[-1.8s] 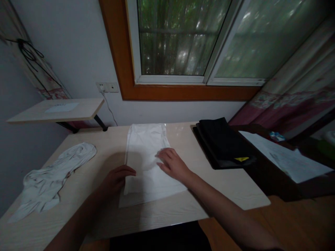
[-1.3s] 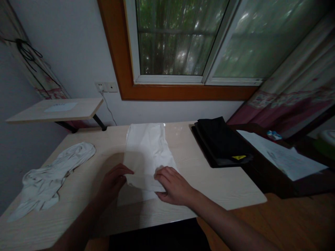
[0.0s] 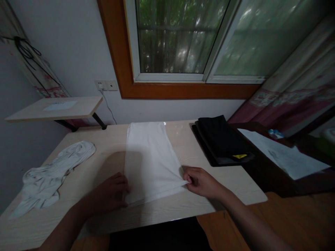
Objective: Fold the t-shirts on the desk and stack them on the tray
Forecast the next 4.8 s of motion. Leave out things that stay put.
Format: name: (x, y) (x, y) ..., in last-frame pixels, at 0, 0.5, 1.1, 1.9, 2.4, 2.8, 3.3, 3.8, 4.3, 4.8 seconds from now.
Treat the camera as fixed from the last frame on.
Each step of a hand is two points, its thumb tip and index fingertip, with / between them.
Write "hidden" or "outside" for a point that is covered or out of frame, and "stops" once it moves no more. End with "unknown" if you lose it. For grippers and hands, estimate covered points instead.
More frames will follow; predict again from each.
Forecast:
white t-shirt: (150, 155) (150, 155) (149, 155) (150, 155) (149, 156) (149, 161) stops
left hand: (126, 203)/(128, 196) (120, 198)/(125, 200) (118, 204)/(124, 204) (131, 178)/(132, 179) (128, 172)/(124, 180) (127, 176)/(118, 187) (128, 154)/(128, 154) (129, 139)/(129, 139) (127, 140)/(127, 135) (128, 140)/(125, 134)
right hand: (190, 185)/(190, 184) (188, 185)/(187, 183) (192, 188)/(186, 189) (172, 162)/(172, 162) (170, 161)/(171, 164) (169, 166)/(175, 173) (168, 169)/(173, 176) (167, 170)/(171, 175) (167, 172)/(172, 178) (159, 149)/(158, 141)

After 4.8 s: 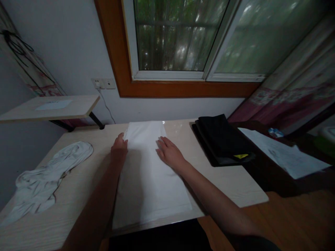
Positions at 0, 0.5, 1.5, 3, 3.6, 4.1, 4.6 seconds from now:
left hand: (127, 141)/(124, 134) (124, 142)/(125, 138) (126, 146)/(126, 139) (123, 165)/(121, 170) (136, 153)/(138, 145) (123, 147)/(123, 141) (129, 151)/(131, 144)
right hand: (159, 150)/(158, 141) (154, 145)/(157, 137) (165, 146)/(166, 138) (174, 159)/(171, 160) (159, 154)/(156, 150) (154, 158)/(151, 150) (157, 154)/(154, 147)

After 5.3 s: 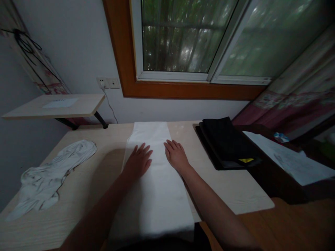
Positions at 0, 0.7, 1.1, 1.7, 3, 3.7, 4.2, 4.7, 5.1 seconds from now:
white t-shirt: (151, 169) (152, 171) (151, 171) (151, 172) (152, 173) (152, 168) (152, 168) (152, 160) (151, 182)
left hand: (149, 161)/(152, 153) (152, 164)/(154, 153) (133, 163)/(138, 154) (121, 178)/(129, 170) (124, 182)/(128, 184) (125, 181)/(133, 173) (125, 164)/(129, 162) (130, 151)/(125, 142) (126, 170)/(128, 162)
right hand: (167, 150)/(164, 144) (159, 156)/(158, 147) (169, 153)/(165, 146) (180, 168)/(172, 162) (181, 174)/(179, 178) (180, 170)/(173, 161) (176, 161)/(172, 162) (171, 146)/(172, 139) (173, 163)/(169, 155)

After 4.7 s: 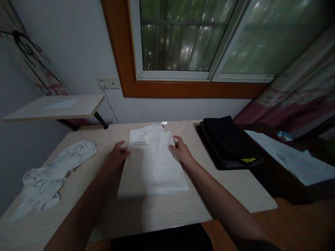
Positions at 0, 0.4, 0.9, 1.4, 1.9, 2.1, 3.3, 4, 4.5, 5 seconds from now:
white t-shirt: (152, 160) (151, 183) (150, 183) (150, 183) (147, 177) (147, 176) (148, 167) (148, 150) stops
left hand: (131, 151)/(125, 142) (126, 171)/(128, 163) (130, 155)/(128, 157) (127, 153)/(122, 144) (128, 145)/(124, 135) (127, 140)/(124, 131) (133, 157)/(137, 150) (131, 146)/(131, 138) (123, 173)/(118, 160) (122, 177)/(119, 165)
right hand: (171, 147)/(172, 139) (173, 163)/(169, 155) (168, 154)/(166, 151) (170, 151)/(166, 148) (165, 142)/(162, 139) (167, 139)/(164, 136) (167, 153)/(163, 146) (166, 143)/(163, 134) (175, 163)/(173, 153) (174, 175)/(168, 164)

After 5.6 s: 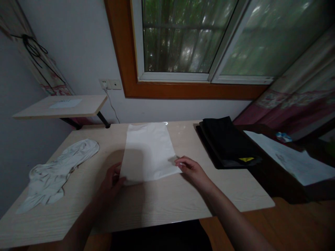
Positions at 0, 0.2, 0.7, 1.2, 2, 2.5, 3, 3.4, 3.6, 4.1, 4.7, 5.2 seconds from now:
white t-shirt: (149, 151) (149, 152) (149, 153) (148, 151) (149, 154) (149, 174) stops
left hand: (123, 177)/(120, 164) (123, 182)/(124, 173) (133, 174)/(138, 168) (143, 172)/(142, 159) (132, 173)/(135, 165) (135, 173)/(130, 179) (148, 154)/(147, 144) (140, 148)/(137, 140) (140, 148)/(136, 140) (137, 148)/(134, 141) (129, 146)/(128, 140) (126, 144)/(125, 139)
right hand: (179, 165)/(176, 164) (181, 168)/(177, 168) (172, 163)/(163, 158) (154, 166)/(154, 153) (168, 161)/(165, 154) (168, 165)/(168, 168) (165, 165)/(160, 158) (164, 162)/(160, 156) (153, 153)/(150, 144) (148, 148)/(148, 138) (161, 146)/(162, 138) (163, 145)/(162, 138)

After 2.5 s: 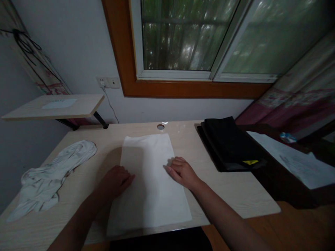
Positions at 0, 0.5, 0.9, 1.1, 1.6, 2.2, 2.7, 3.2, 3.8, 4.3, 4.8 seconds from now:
left hand: (133, 177)/(128, 183) (147, 156)/(147, 145) (139, 150)/(136, 141) (139, 150)/(135, 141) (136, 150)/(133, 142) (127, 147)/(126, 141) (124, 146)/(124, 140) (127, 147)/(125, 143) stops
right hand: (168, 168)/(168, 172) (166, 169)/(160, 161) (164, 165)/(160, 159) (152, 155)/(150, 146) (147, 149)/(148, 140) (161, 148)/(162, 139) (163, 147)/(162, 139) (165, 145)/(162, 139) (166, 145)/(163, 139) (166, 146)/(164, 142) (165, 147)/(162, 143)

